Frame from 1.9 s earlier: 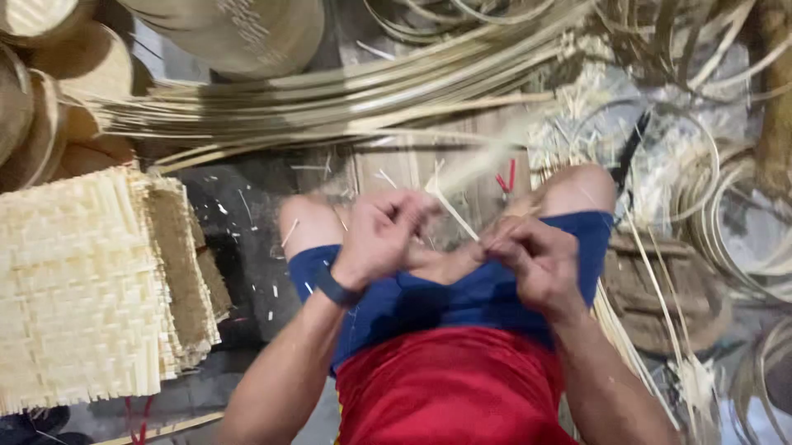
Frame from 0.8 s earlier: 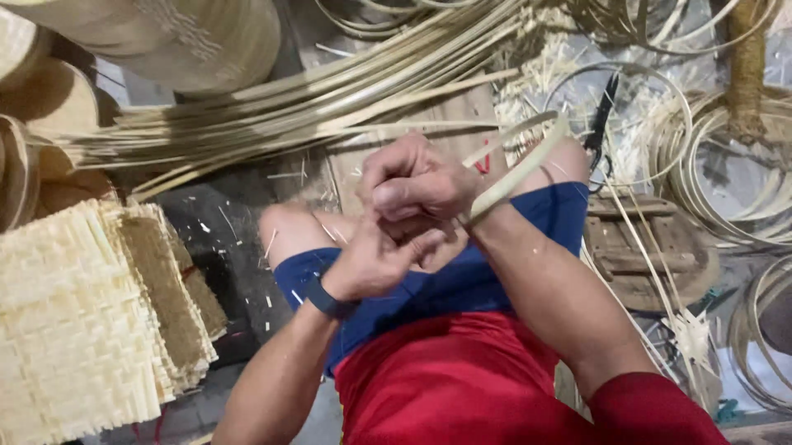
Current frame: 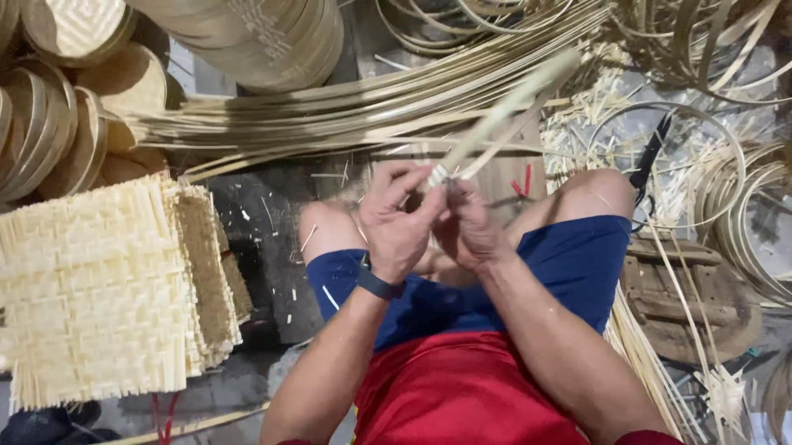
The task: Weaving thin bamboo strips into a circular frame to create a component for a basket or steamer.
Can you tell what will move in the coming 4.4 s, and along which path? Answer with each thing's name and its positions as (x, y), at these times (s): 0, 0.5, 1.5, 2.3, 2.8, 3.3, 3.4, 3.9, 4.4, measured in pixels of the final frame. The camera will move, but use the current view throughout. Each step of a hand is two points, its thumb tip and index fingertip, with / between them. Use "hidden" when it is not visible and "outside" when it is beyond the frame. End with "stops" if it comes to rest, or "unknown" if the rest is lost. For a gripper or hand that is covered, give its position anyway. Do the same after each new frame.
bamboo hoop: (507, 117) (507, 279) (399, 270) (437, 184) (440, 218) (329, 56) (376, 122) (488, 262) (477, 232)
thin bamboo binding strip: (438, 176) (423, 198) (462, 201) hidden hidden hidden hidden hidden hidden
left hand: (440, 188)/(430, 165) (427, 202)/(425, 199) (443, 198)/(447, 186) (352, 131)/(348, 140) (408, 190)/(412, 179) (415, 197)/(414, 196) (417, 196)/(416, 193) (387, 139)/(417, 192) (354, 124)/(415, 170)
right hand: (450, 187)/(434, 179) (430, 187)/(429, 186) (466, 180)/(476, 176) (617, 169)/(595, 166) (414, 206)/(421, 228) (445, 223)/(456, 215) (491, 211)/(503, 172) (411, 197)/(442, 174) (478, 123)/(486, 110)

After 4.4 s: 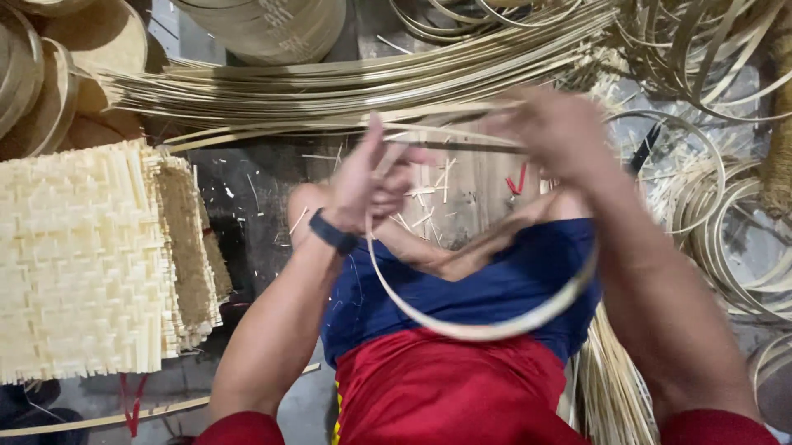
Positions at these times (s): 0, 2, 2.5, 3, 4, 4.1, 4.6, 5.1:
flat bamboo rim strip: (340, 129) (480, 122) (466, 188) (460, 273) (472, 248) (474, 252) (477, 266) (446, 260)
left hand: (366, 113)/(425, 166) (339, 153)/(357, 165) (170, 135)/(172, 116) (306, 124)/(319, 132) (458, 217)/(460, 229) (458, 223)/(462, 235) (460, 252)/(459, 267) (435, 249)/(436, 269)
right hand: (491, 123)/(498, 110) (619, 115)/(644, 108) unknown

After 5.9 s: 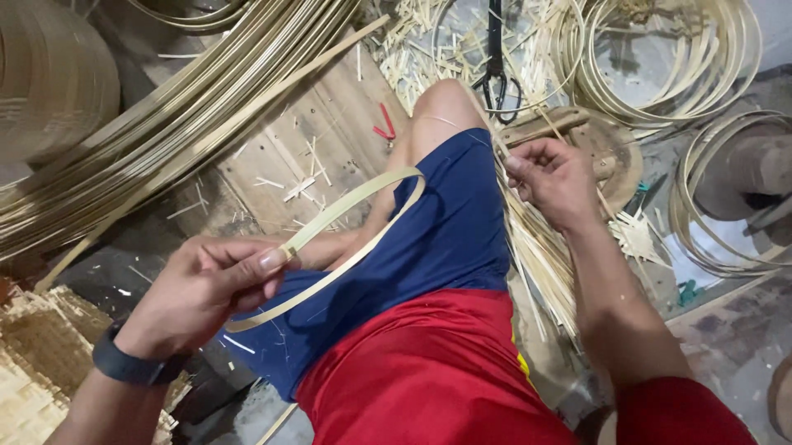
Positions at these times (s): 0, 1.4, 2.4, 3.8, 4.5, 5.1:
flat bamboo rim strip: (324, 250) (326, 256) (310, 263) (319, 279) (303, 259) (242, 230)
thin bamboo binding strip: (505, 155) (510, 249) (426, 320) (279, 255) (193, 168) outside
left hand: (271, 258)/(288, 262) (251, 264)/(265, 272) (286, 262)/(303, 267) (300, 262)/(306, 282) (278, 290)/(296, 302) (252, 264)/(264, 260)
right hand: (512, 160)/(513, 155) (521, 287)/(522, 285) (429, 314)/(437, 325) (266, 231)/(272, 220) (150, 187)/(153, 204) (263, 359)/(225, 361)

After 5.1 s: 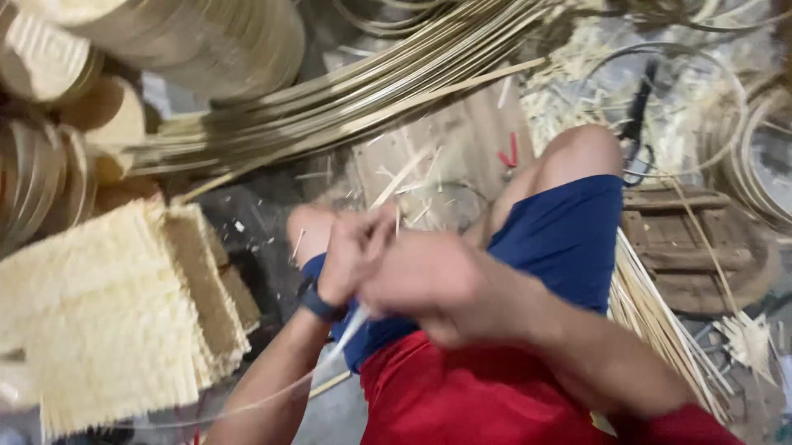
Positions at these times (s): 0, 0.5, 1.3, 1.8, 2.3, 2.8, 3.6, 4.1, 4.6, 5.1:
flat bamboo rim strip: (390, 198) (480, 222) (513, 184) (392, 147) (372, 162) (459, 263) (434, 293) (341, 255) (339, 278) (359, 291)
thin bamboo binding strip: (340, 346) (387, 226) (394, 169) (338, 301) (352, 224) (518, 190) (384, 214) (396, 327) (427, 205) (407, 184)
left hand: (387, 228)/(396, 229) (435, 266)/(446, 266) (438, 238)/(450, 242) (369, 206)/(377, 197) (334, 224)/(316, 204) (379, 212)/(385, 203) (382, 215)/(384, 204) (390, 199)/(392, 191) (410, 202)/(416, 194) (395, 193)/(407, 198)
right hand: (405, 300)/(385, 287) (381, 150)/(364, 158) (387, 169)/(384, 177) (399, 240)/(395, 230) (340, 217)/(322, 216) (387, 200)/(385, 198) (383, 214)/(384, 202) (406, 216)/(399, 209) (411, 200)/(418, 189) (409, 199)/(412, 195)

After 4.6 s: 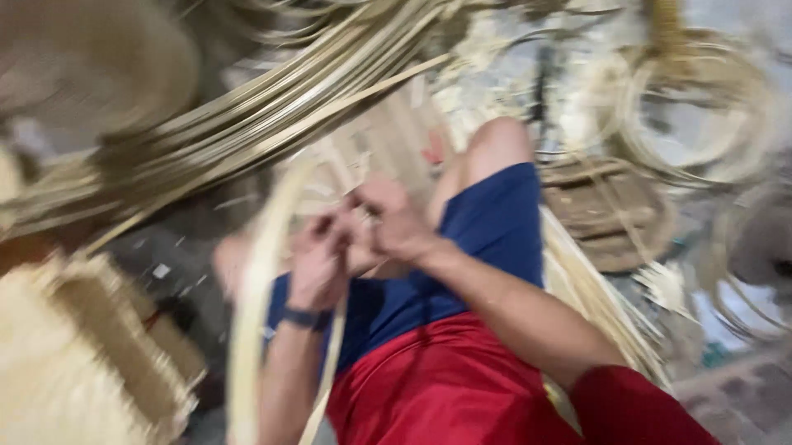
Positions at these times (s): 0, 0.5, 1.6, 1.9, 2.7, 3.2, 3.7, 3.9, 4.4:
flat bamboo rim strip: (285, 315) (306, 323) (325, 225) (327, 212) (371, 237) (376, 250) (387, 252) (397, 239) (390, 257)
thin bamboo binding strip: (361, 220) (337, 203) (330, 201) (332, 246) hidden hidden hidden hidden hidden
left hand: (344, 220)/(348, 211) (326, 214)/(340, 216) (306, 201)/(303, 186) (310, 201)/(307, 189) (270, 194)/(278, 200) (267, 174)/(315, 224) (228, 172)/(288, 234) (268, 190)/(308, 223) (279, 207)/(291, 242)
right hand: (344, 218)/(348, 207) (341, 218)/(344, 213) (328, 199)/(336, 226) (332, 237)/(350, 258) (340, 190)/(345, 198) (302, 232)/(319, 193) (305, 220)/(328, 191) (319, 202)/(350, 166) (341, 177)/(399, 172)

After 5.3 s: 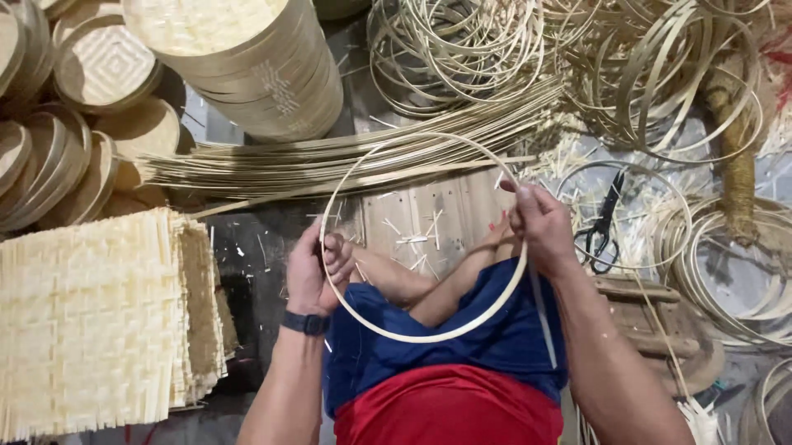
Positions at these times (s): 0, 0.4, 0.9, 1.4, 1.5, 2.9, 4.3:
flat bamboo rim strip: (424, 236) (467, 50) hidden hidden hidden hidden hidden
flat bamboo rim strip: (365, 182) (365, 182) (363, 197) (370, 202) (391, 209) (414, 250) (417, 205)
left hand: (312, 218)/(323, 243) (339, 216)/(357, 223) (363, 195)/(366, 196) (388, 206)/(386, 202) (393, 213)/(389, 208) (409, 216)/(409, 241) (385, 223)/(396, 233)
right hand: (525, 187)/(504, 193) (547, 157)/(533, 157) (571, 280)/(562, 286) (654, 239)/(608, 235) (685, 236)/(636, 225) (460, 235)/(406, 231) (459, 230)/(456, 220)

